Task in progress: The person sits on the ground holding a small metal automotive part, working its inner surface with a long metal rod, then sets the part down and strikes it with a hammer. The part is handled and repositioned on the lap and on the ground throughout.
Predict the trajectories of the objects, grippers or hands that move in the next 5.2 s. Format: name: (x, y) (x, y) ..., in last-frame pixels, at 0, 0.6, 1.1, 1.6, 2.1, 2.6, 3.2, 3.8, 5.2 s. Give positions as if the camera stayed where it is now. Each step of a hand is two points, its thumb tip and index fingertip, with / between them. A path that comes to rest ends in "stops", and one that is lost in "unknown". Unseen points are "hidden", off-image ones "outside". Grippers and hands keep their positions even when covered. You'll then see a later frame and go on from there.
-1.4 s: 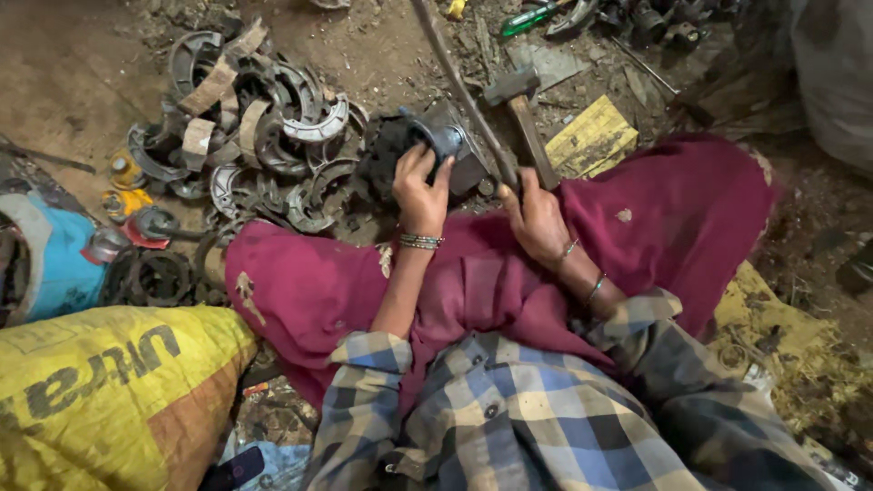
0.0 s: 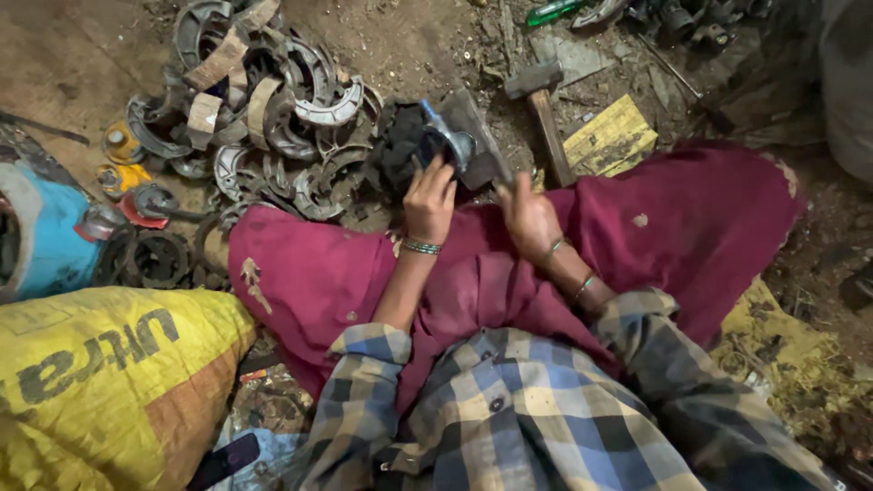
small bluish flanged metal part: (447, 139) (439, 142) (439, 143) (439, 140) (438, 141) (442, 141) (450, 130) (457, 119) (463, 119)
long metal rod: (484, 130) (486, 85) (488, 85) (499, 82) (491, 89) (479, 105) (482, 102) (488, 97) (488, 78)
left hand: (452, 180)/(448, 162) (448, 173)/(435, 156) (449, 169)/(433, 152) (456, 170)/(440, 150) (453, 161)/(437, 155) (449, 158)/(436, 151) (459, 153)/(446, 136) (466, 148)/(448, 121) (478, 140)/(457, 135)
right hand: (500, 189)/(515, 182) (511, 182)/(525, 177) (514, 182)/(529, 176) (522, 184)/(533, 175) (523, 194)/(534, 182) (513, 193)/(527, 186) (515, 194)/(529, 182) (518, 203)/(531, 186) (521, 179)/(537, 170)

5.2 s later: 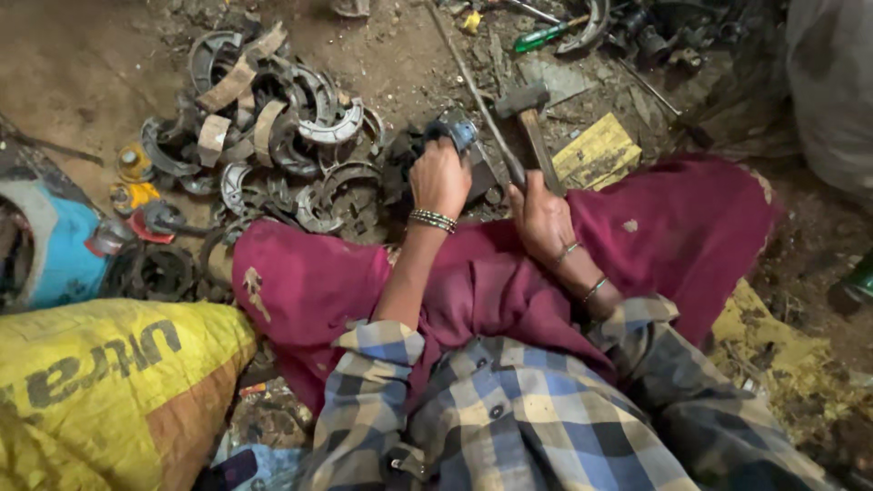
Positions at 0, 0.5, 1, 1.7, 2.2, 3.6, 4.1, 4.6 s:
long metal rod: (476, 95) (489, 101) (480, 128) (484, 90) (470, 117) (489, 86) (484, 145) (455, 85)
right hand: (509, 187)/(524, 179) (516, 183)/(531, 178) (503, 187)/(521, 183) (507, 173)/(524, 173) (500, 181)/(519, 178) (523, 172)/(538, 171) (504, 186)/(520, 180) (501, 177)/(519, 172)

